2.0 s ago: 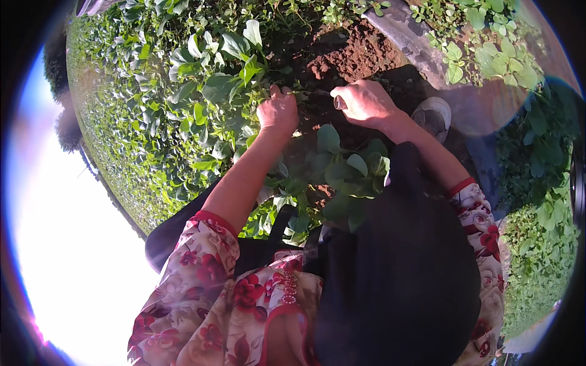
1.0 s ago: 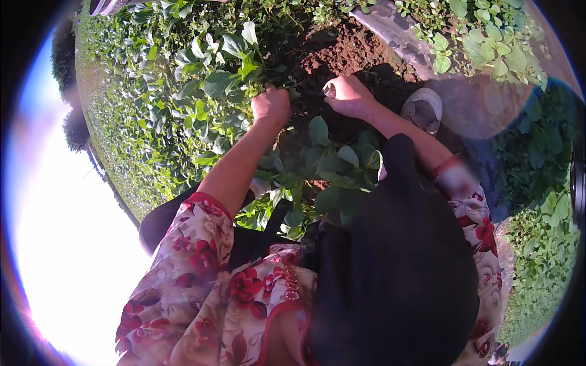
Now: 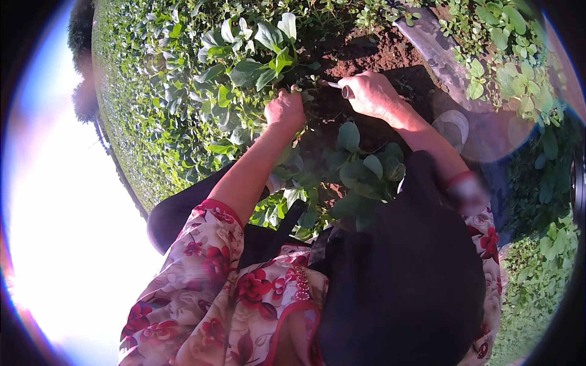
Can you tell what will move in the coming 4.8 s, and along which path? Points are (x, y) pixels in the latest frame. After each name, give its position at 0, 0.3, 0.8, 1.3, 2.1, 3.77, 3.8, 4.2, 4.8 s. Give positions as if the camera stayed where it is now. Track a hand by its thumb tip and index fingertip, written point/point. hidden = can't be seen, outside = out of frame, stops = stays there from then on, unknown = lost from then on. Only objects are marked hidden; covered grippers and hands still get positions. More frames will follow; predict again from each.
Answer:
metal weeding knife: (333, 85) (340, 94) (339, 91) (371, 105) (358, 112) (399, 117) (400, 117) (432, 124) (437, 128)
bunch of leafy weeds and grass: (291, 91) (290, 92) (288, 110) (315, 125) (320, 113) (332, 102) (331, 102) (341, 92) (395, 78)
left hand: (294, 112)/(293, 98) (303, 109)/(292, 101) (307, 138)/(308, 122) (345, 164)/(347, 150) (323, 123)/(305, 108) (337, 128)/(348, 99) (337, 126)/(349, 97) (347, 127)/(355, 112) (395, 111)/(404, 108)
right hand: (352, 94)/(347, 91) (357, 101)/(352, 95) (363, 100)/(357, 92) (399, 124)/(398, 111) (380, 125)/(374, 117) (420, 136)/(420, 125) (422, 137)/(421, 126) (449, 153)/(446, 142) (450, 157)/(451, 139)

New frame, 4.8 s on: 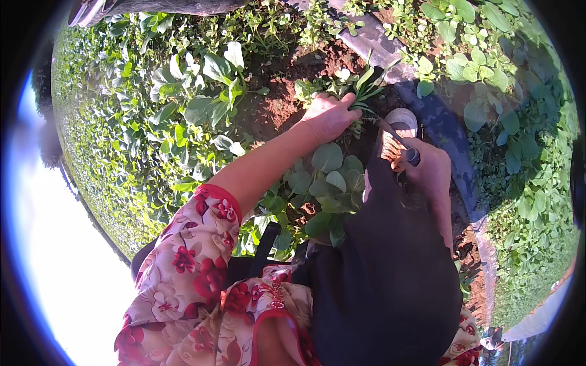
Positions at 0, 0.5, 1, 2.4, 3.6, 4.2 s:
metal weeding knife: (389, 131) (364, 71) (345, 59) (310, 46) (326, 78) (276, 72)
bunch of leafy weeds and grass: (341, 90) (318, 33) (304, 16) (277, 31) (287, 73) (269, 78)
left hand: (345, 122)/(354, 116) (306, 67)/(318, 54) (312, 55)/(307, 27) (293, 64)/(275, 19) (276, 101)/(283, 75) (276, 104)/(276, 89)
right hand: (407, 155)/(404, 139) (381, 91)/(384, 83) (347, 69)/(345, 56) (317, 55)/(314, 46) (343, 98)/(331, 77) (285, 75)/(283, 73)

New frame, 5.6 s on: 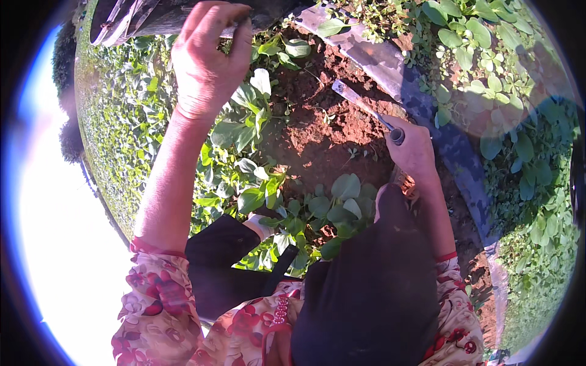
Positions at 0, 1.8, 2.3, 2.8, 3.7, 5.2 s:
metal weeding knife: (366, 108) (334, 78) (301, 61) (302, 92) (295, 90) (282, 63)
clump of weeds with soil-covered roots: hidden (250, 48) (253, 52) (222, 64) (231, 77) (235, 66)
left hand: (247, 22)/(249, 8) outside (263, 56)/(266, 49) (248, 72)/(240, 68) (247, 91)/(239, 89) (253, 88)/(253, 60)
right hand: (389, 133)/(385, 119) (348, 98)/(353, 93) (312, 72)/(303, 64) (327, 109)/(320, 94) (304, 96)/(298, 89) (286, 75)/(284, 69)

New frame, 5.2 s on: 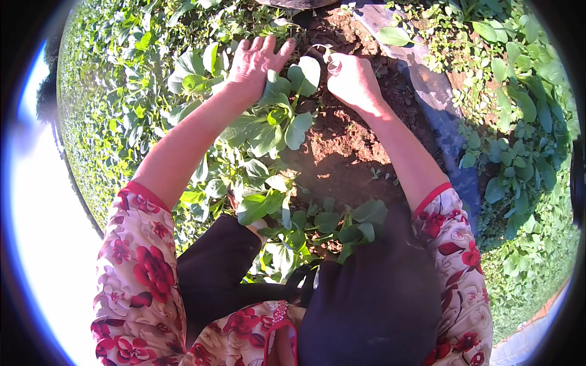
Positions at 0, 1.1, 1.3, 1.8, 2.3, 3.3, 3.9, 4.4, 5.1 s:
metal weeding knife: (326, 59) (331, 89) (331, 95) (328, 98) (314, 94) (330, 90) (337, 79) (325, 81) (325, 93)
clump of weeds with soil-covered roots: (266, 44) (259, 36) (244, 42) (241, 45) (248, 54) (241, 64) (251, 61) stops
left hand: (275, 75)/(284, 42) (275, 56)/(278, 42) (269, 58)/(269, 49) (266, 55)/(264, 53) (263, 72)/(263, 65) (251, 76)/(255, 62) (259, 87)/(252, 74) (261, 89)/(255, 69) (258, 80)/(254, 74)
right hand: (328, 74)/(326, 66) (320, 69)/(321, 63) (336, 98)/(334, 87) (327, 98)/(330, 100) (316, 95)/(316, 90) (341, 103)/(338, 88) (352, 94)/(347, 80) (335, 90)/(331, 81) (327, 99)/(324, 91)

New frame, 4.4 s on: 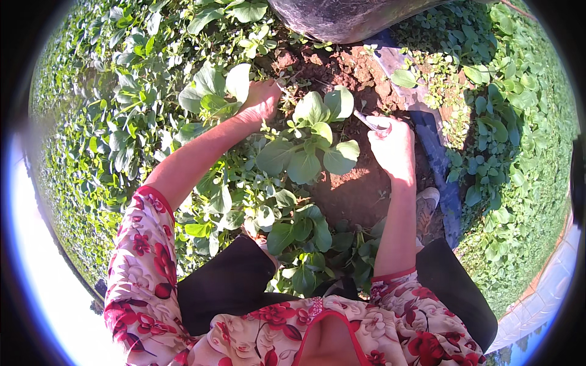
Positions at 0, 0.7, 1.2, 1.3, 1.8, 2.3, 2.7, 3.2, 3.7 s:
metal weeding knife: (361, 117) (355, 126) (356, 130) (356, 130) (354, 132) (360, 109) (308, 124) (297, 119) (301, 120)
clump of weeds with soil-covered roots: (277, 88) (280, 86) (270, 62) (275, 44) hidden hidden hidden hidden hidden
handful of small-leaved weeds: hidden hidden hidden hidden hidden hidden (258, 77) (256, 77) (263, 93)
left hand: (280, 113)/(277, 92) (280, 104)/(277, 97) (266, 82)/(271, 66) (265, 67)/(269, 55) unknown
right hand: (370, 126)/(366, 117) (357, 132)/(354, 124) (359, 139)/(352, 127) (360, 139)/(354, 127) (370, 143)/(362, 130) (371, 129)/(368, 111) (327, 137)/(325, 137) (307, 134)/(306, 131) (306, 130)/(308, 128)

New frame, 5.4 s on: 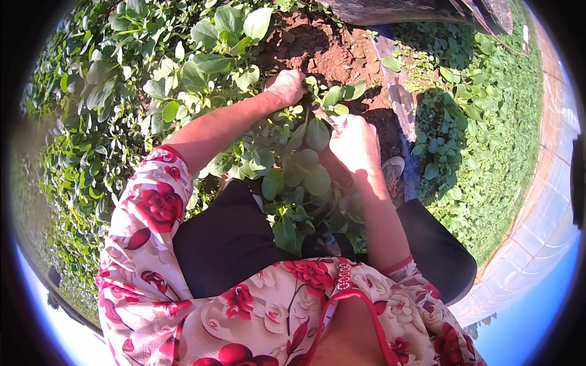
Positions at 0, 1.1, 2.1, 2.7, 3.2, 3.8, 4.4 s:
metal weeding knife: (326, 117) (320, 132) (307, 137) (306, 141) (298, 138) (286, 143) (291, 133)
handful of small-leaved weeds: (300, 90) (258, 100) (264, 102) (255, 88) (236, 87) (234, 93) (243, 87)
left hand: (305, 95)/(300, 87) (260, 121)/(262, 114) (266, 113)/(263, 104) (276, 112)/(253, 89) (239, 101)/(239, 99) (241, 114)/(239, 107) (250, 108)/(251, 104)
right hand: (340, 131)/(341, 132) (336, 156)/(335, 150) (315, 147)/(318, 146) (314, 159)/(311, 150) (300, 144)/(299, 139) (290, 145)/(287, 138) (299, 147)/(296, 138)

